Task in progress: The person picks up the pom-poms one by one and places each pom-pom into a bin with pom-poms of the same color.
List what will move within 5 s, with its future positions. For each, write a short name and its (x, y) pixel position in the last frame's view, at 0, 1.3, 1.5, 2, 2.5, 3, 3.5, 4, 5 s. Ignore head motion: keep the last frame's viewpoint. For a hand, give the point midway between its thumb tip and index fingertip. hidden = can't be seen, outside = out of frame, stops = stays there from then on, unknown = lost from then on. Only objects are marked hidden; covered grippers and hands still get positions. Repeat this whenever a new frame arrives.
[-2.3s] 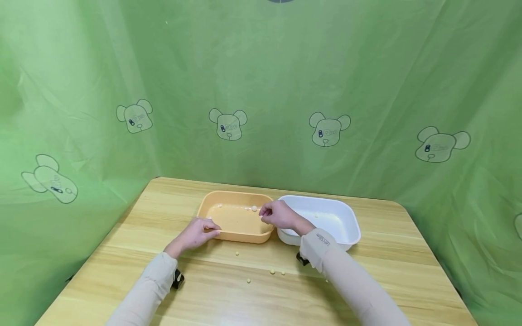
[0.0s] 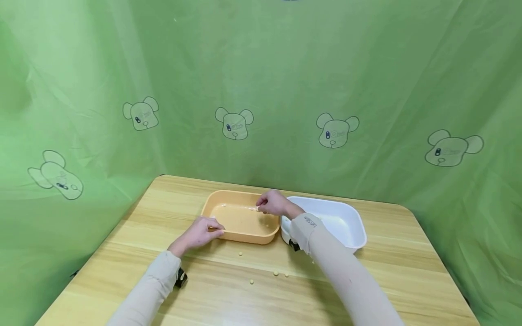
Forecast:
small yellow pom-pom: (241, 254) (241, 254) (241, 254) (241, 254) (241, 254) (241, 253) (241, 254) (247, 255) (258, 257)
left hand: (239, 231) (245, 229) (250, 239) (255, 250) (256, 253) (256, 254) (256, 255) (256, 256) (273, 258)
right hand: (271, 207) (310, 221) (326, 230) (348, 241) stops

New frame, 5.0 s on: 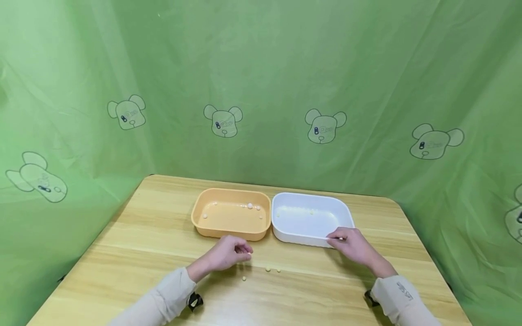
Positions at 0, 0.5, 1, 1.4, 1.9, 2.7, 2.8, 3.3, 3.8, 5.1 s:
small yellow pom-pom: (250, 254) (253, 244) (258, 237) (263, 229) (267, 222) (273, 216) (274, 215) (279, 211) (287, 208) (293, 208)
left hand: (264, 254) (269, 244) (273, 237) (276, 230) (281, 222) (287, 216) (288, 216) (293, 212) (302, 209) (306, 210)

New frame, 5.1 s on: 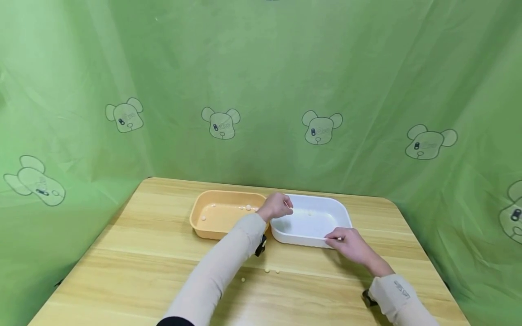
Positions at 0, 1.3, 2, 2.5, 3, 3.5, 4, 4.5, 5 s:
small yellow pom-pom: (291, 209) (308, 214) stops
small yellow pom-pom: (243, 279) (243, 279) (243, 279) (244, 277) (245, 276) (247, 274) (250, 265) (255, 259) (260, 251)
left hand: (304, 211) (290, 216) (269, 256) (260, 274) (260, 276) (260, 275) (263, 266) (268, 259) (272, 252)

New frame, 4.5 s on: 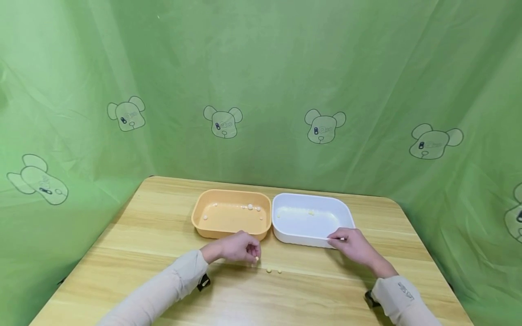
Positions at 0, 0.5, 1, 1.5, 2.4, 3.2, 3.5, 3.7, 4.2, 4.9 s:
small yellow pom-pom: (257, 259) (262, 251) (266, 240) (271, 232) (276, 221) (287, 220) (291, 219) (295, 220) (300, 217) (304, 212)
left hand: (270, 259) (275, 252) (279, 241) (283, 233) (290, 220) (301, 218) (304, 217) (306, 217) (309, 214) (307, 211)

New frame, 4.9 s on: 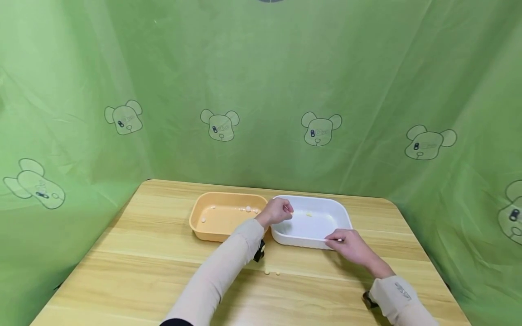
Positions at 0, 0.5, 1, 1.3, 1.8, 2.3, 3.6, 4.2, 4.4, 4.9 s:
small yellow pom-pom: (292, 214) (332, 220) stops
yellow pom-pom: (267, 272) (267, 272) (267, 272) (267, 272) (267, 272) (267, 271) (266, 258) (270, 246) (271, 242) (273, 234)
left hand: (304, 215) (302, 210) (293, 220) (289, 235) (280, 260) (280, 270) (279, 259) (283, 247) (284, 244) (286, 235)

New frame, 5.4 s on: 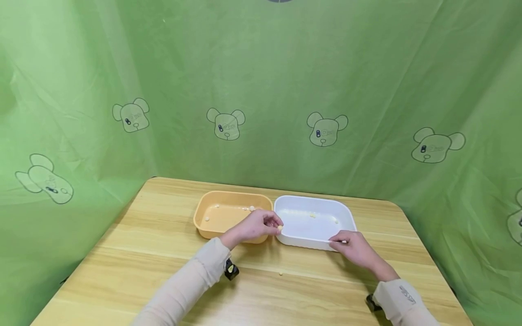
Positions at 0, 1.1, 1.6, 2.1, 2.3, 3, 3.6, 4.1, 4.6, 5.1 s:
yellow pom-pom: (280, 227) (289, 217) (292, 216) (294, 217) (294, 217) (301, 234) stops
left hand: (294, 229) (304, 218) (306, 218) (307, 219) (306, 218) (306, 214) (300, 225) (296, 247) (292, 263) (294, 272)

